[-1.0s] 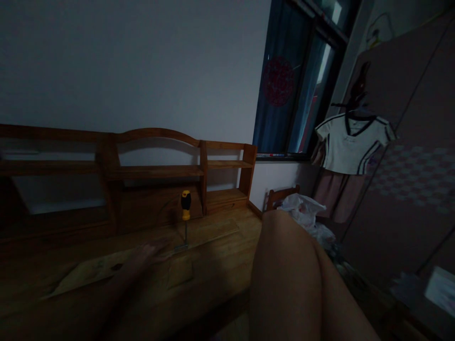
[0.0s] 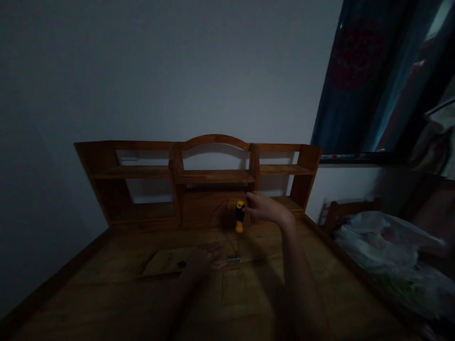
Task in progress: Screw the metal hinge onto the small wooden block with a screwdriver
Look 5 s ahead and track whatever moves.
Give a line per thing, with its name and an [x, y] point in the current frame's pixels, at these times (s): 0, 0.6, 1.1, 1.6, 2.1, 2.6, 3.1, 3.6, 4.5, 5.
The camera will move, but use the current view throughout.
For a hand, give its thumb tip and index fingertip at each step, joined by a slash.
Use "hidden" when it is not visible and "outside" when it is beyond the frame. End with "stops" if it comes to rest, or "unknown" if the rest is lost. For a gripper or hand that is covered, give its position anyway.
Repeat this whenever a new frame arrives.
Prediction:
right hand: [245, 209]/[243, 202] [236, 210]/[241, 208] [236, 210]/[236, 207] [233, 209]/[237, 207] [234, 209]/[239, 206] [234, 212]/[235, 207] [234, 210]/[237, 206] [232, 209]/[237, 204] [234, 209]/[234, 201] [233, 207]/[234, 200]

